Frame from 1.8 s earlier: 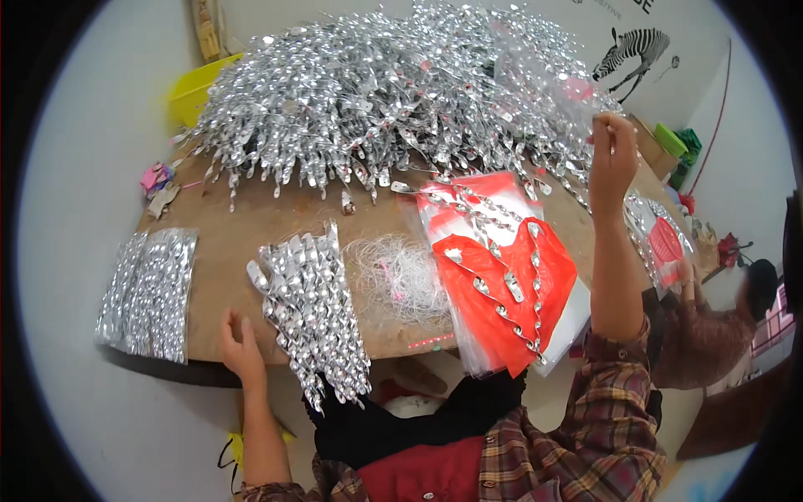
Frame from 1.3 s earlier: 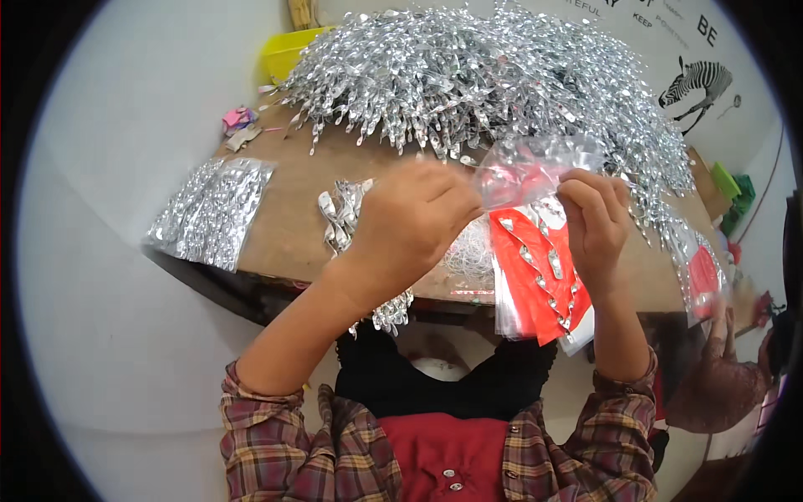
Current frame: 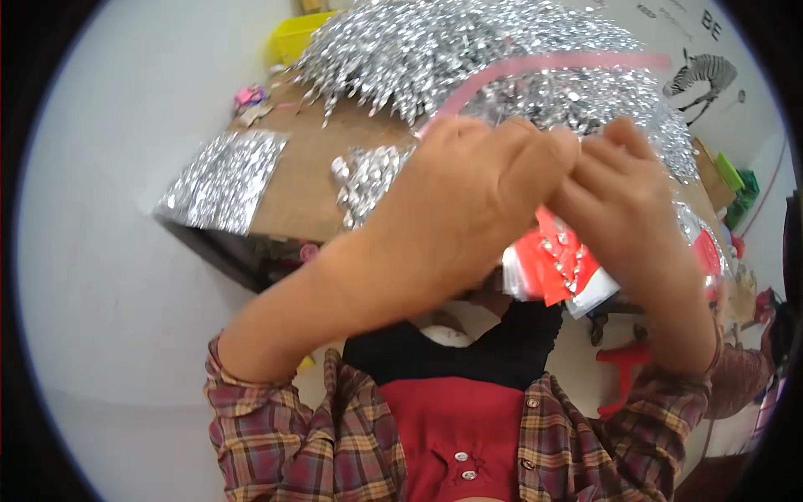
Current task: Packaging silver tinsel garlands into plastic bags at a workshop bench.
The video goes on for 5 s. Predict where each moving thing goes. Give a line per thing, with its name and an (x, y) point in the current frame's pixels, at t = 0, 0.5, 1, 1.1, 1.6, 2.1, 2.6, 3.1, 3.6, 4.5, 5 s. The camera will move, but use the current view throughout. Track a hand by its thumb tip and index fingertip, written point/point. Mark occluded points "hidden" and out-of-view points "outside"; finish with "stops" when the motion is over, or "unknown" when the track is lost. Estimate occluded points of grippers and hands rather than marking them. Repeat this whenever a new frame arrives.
clear plastic bag with pink seal strip: (540, 107) (378, 277) (405, 388) (393, 409) (401, 369) (399, 378) (399, 375) (399, 356) (395, 325) (386, 295) (383, 296)
bunch of silver twisted garlands: (370, 182) (370, 182) (370, 182) (370, 182) (370, 182) (370, 182) (370, 182) (370, 182) (370, 182) (389, 203) (392, 214)
left hand: (527, 208)/(547, 170) outside (298, 245)/(295, 226) (328, 324)/(317, 315) (359, 317)/(355, 308) (359, 324)/(354, 316) (350, 295)/(351, 286) (350, 257)/(349, 253) (349, 226)/(346, 227) (350, 217)/(346, 218) (348, 218)/(345, 218)
right hand: (559, 196)/(556, 180) (700, 93)/(675, 57) (421, 201)/(427, 205) (424, 291)/(428, 290) (436, 299)/(436, 293) (437, 302)/(436, 297) (439, 271)/(438, 273) (430, 236)/(430, 241) (427, 214)/(427, 219) (403, 143)/(407, 142) (403, 133)/(403, 131)

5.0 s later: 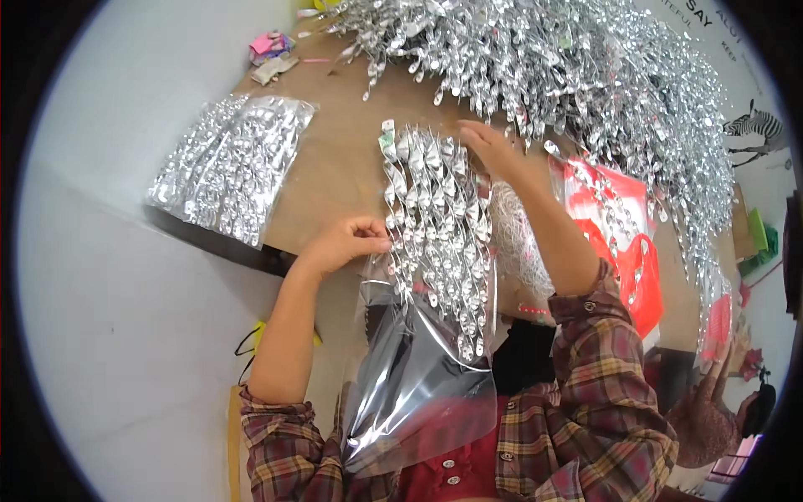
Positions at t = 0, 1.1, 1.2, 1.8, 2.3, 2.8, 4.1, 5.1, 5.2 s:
clear plastic bag with pink seal strip: (424, 351) (410, 334) (408, 333) (410, 324) (413, 328) (419, 322) (421, 245) (430, 158) (431, 151)
bunch of silver twisted garlands: (437, 232) (434, 273) (436, 272) (424, 275) (421, 278) (422, 276) (419, 211) (434, 192) (435, 185)
left hand: (388, 246)/(383, 243) (388, 251)/(383, 252) (384, 252)/(380, 251) (378, 245)/(372, 245) (374, 248)/(370, 248) (372, 245)/(369, 236) (285, 218)/(288, 212) (267, 81)/(272, 80) (261, 81)/(267, 80)
right hand: (464, 130)/(462, 123) (371, 124)/(376, 121) (374, 139)/(382, 138) (421, 164)/(419, 170) (366, 169)/(373, 172) (503, 183)/(494, 177) (562, 237)/(569, 232) (617, 105)/(619, 100) (625, 105)/(628, 100)

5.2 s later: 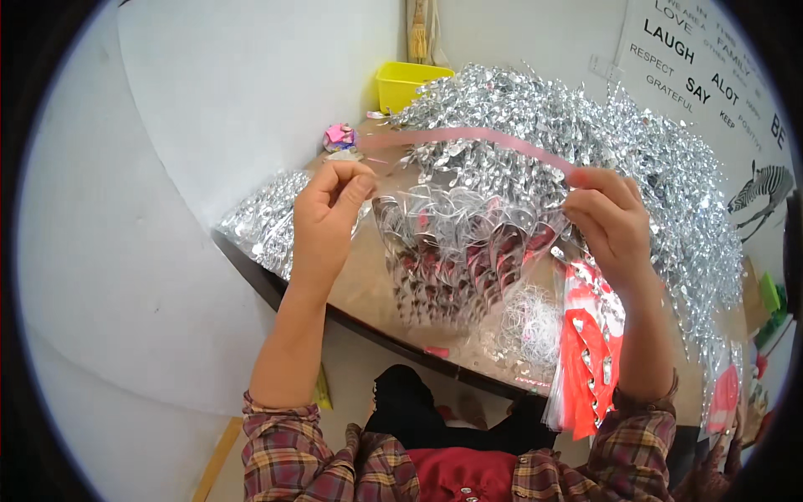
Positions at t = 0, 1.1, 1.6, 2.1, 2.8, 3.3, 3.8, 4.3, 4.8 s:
clear plastic bag with pink seal strip: (458, 238) (452, 288) (455, 300) (454, 300) (451, 299) (444, 306) (446, 300) (448, 295) (445, 290)
bunch of silver twisted garlands: (458, 257) (449, 280) (455, 284) (455, 287) (452, 287) (445, 298) (446, 300) (448, 295) (445, 290)
left hand: (372, 181)/(374, 181) (508, 329)/(514, 325) (425, 365)/(426, 375) (426, 365)/(429, 377) (421, 354)/(442, 345) (401, 359)/(415, 347) (397, 345)/(404, 344) (394, 328)/(393, 310) (429, 353)/(430, 326)
right hand: (573, 209)/(575, 206) (439, 415)/(430, 392) (445, 379)/(447, 374) (448, 383)/(453, 380) (558, 368)/(573, 335) (494, 386)/(476, 366) (498, 345)/(493, 349) (497, 338)/(501, 312) (430, 371)/(442, 330)

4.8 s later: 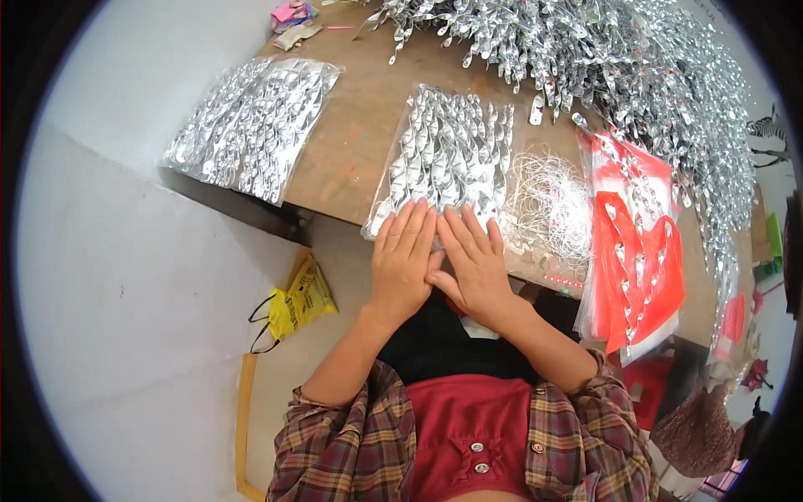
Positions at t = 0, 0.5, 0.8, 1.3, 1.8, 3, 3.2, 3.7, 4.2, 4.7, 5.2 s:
clear plastic bag with pink seal strip: (445, 166) (454, 161) (452, 172) (452, 172) (460, 164) (445, 299) (461, 216) (396, 170) (282, 122) (277, 120) (428, 275)
bunch of silver twisted garlands: (445, 166) (454, 161) (452, 172) (452, 172) (460, 164) (445, 299) (461, 216) (396, 170) (282, 122) (277, 120) (428, 275)
left hand: (435, 252)/(433, 217) (423, 249)/(394, 203) (407, 256)/(381, 241) (432, 237)/(415, 233) (415, 261)/(416, 256) (354, 335)/(370, 273) (344, 345)/(386, 255) (352, 252)/(346, 223) (239, 162)/(240, 157) (235, 163)/(232, 158) (338, 277)/(345, 252)
right hand: (440, 274)/(449, 221) (458, 276)/(461, 232) (482, 295)/(479, 264) (522, 315)/(517, 310) (476, 258)/(475, 252) (561, 327)/(547, 284) (540, 275)/(532, 246) (464, 284)/(465, 235) (514, 302)/(508, 290) (508, 307)/(503, 298) (532, 344)/(530, 263)

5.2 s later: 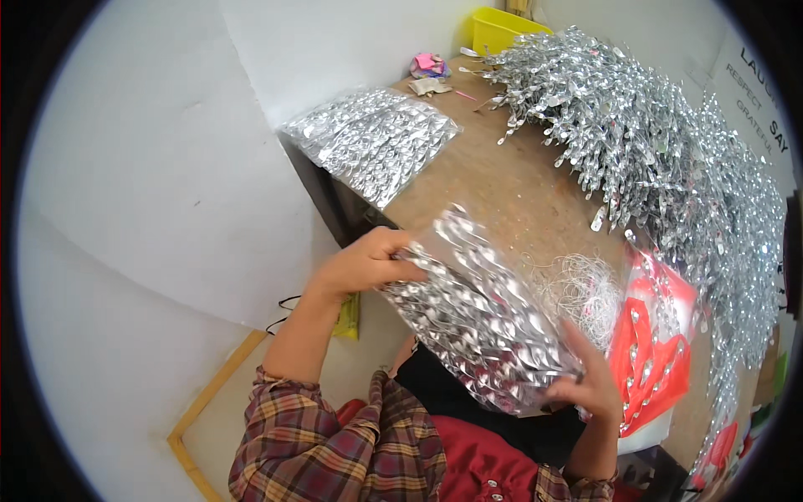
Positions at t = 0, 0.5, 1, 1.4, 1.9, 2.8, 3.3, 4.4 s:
clear plastic bag with pink seal strip: (479, 314) (538, 261) (390, 155) (395, 144) (406, 140) (402, 140) (390, 144) (400, 138)
bunch of silver twisted garlands: (479, 314) (538, 261) (390, 155) (395, 144) (406, 140) (402, 140) (390, 144) (400, 138)
left hand: (415, 282)/(428, 266) (472, 347)/(471, 301) (347, 186)/(350, 176) (358, 162)/(356, 157) (373, 155)/(364, 150) (430, 161)/(442, 139) (429, 161)/(445, 137) (403, 169)/(397, 139)
right hand: (546, 391)/(563, 326) (530, 337)/(543, 311) (512, 377)/(507, 368) (512, 380)/(510, 373) (513, 382)/(508, 376) (521, 378)/(518, 371) (521, 401)/(517, 392) (537, 413)/(535, 405)

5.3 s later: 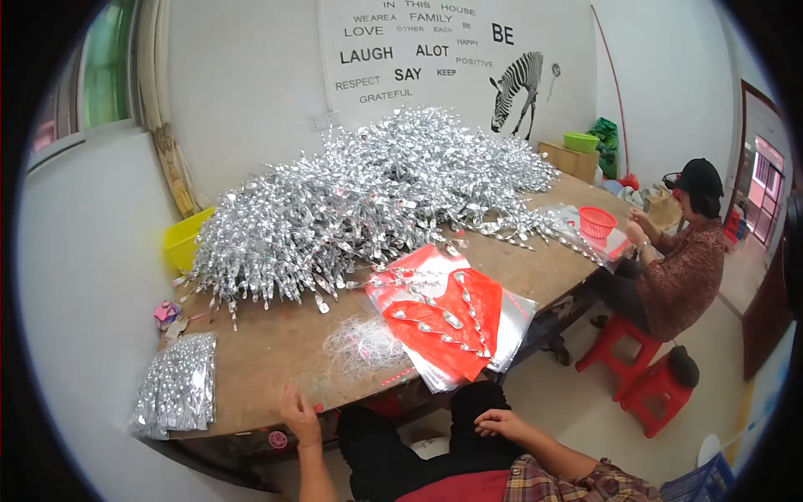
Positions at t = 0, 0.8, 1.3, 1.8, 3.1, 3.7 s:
single silver twisted garland: (429, 301) (429, 301) (429, 301) (420, 283) (327, 378) (306, 418)
left hand: (303, 399)/(297, 385) (295, 395)/(289, 383) (306, 394)/(301, 381) (310, 397)/(303, 381) (309, 352)/(320, 343) (293, 390)/(293, 383)
right hand: (481, 424)/(476, 422) (485, 419)/(478, 419) (457, 332)/(455, 332) (422, 291)/(420, 285) (379, 385)/(370, 382) (365, 385)/(365, 386)

